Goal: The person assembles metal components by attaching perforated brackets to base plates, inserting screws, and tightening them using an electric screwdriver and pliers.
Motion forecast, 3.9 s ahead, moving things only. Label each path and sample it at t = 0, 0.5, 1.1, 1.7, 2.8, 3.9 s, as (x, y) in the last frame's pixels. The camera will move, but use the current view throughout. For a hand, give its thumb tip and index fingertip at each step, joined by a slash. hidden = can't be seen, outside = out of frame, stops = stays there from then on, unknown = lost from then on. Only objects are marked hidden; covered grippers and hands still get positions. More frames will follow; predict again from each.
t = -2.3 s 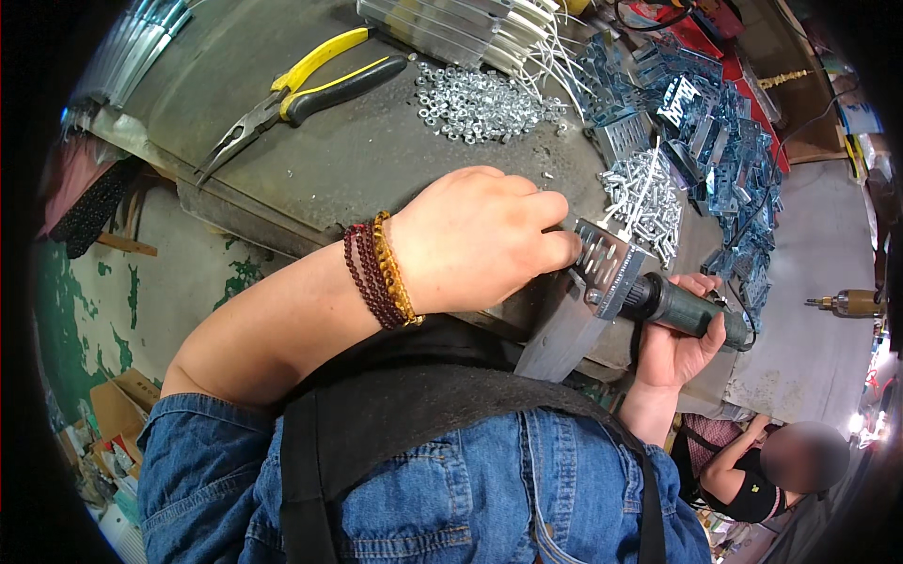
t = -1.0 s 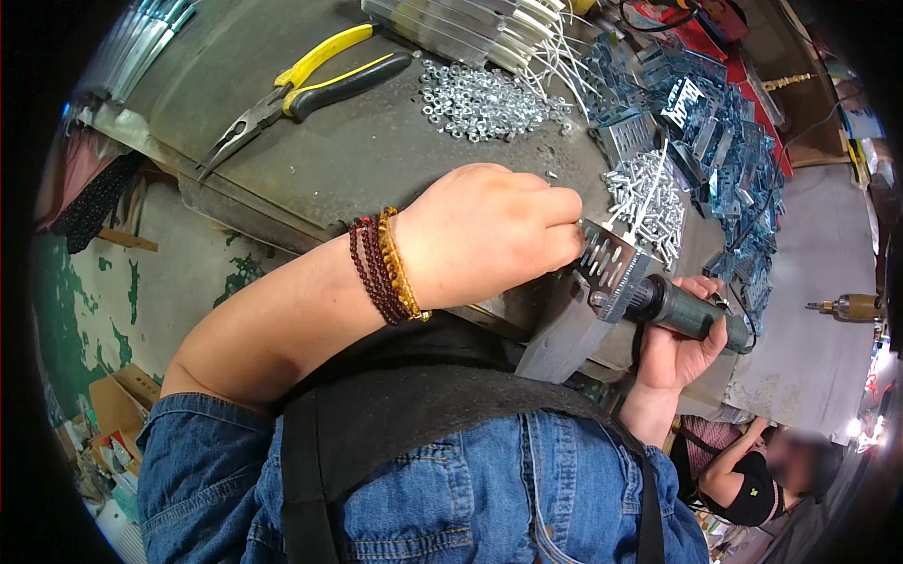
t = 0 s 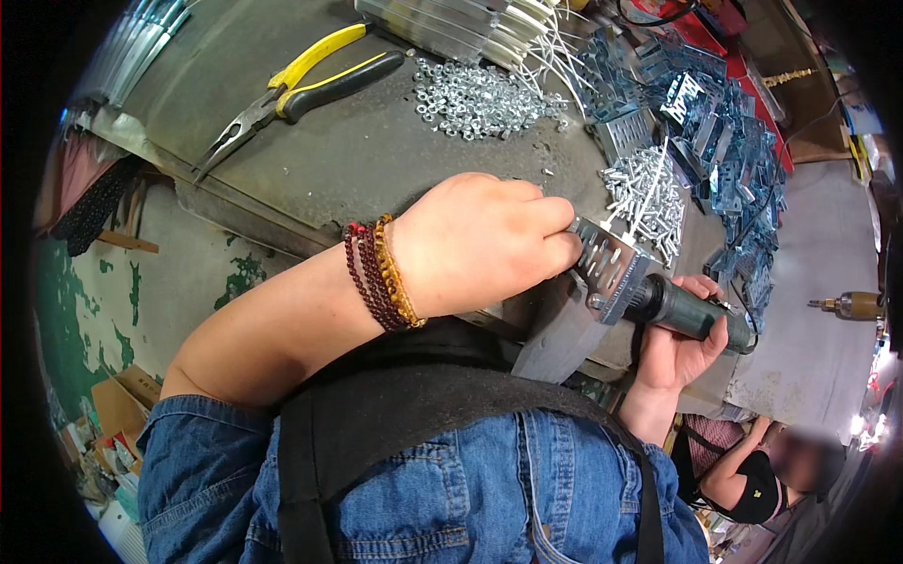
yellow and black needle-nose pliers: (285, 92) (285, 92) (323, 75) (629, 148) (675, 166) (765, 216)
dark green electric screwdriver: (686, 312) (685, 310) (682, 305) (680, 302) (708, 323) (699, 308)
metal plate with perforated bracket: (593, 292) (590, 291) (590, 291) (590, 291) (583, 261) (641, 257)
left hand: (534, 258)/(546, 246) (518, 225)/(526, 192) unknown
right hand: (726, 329)/(725, 288) (728, 327)/(725, 282) (724, 316)/(720, 274) (721, 308)/(714, 272) (713, 368)/(760, 309) (737, 350)/(745, 307)

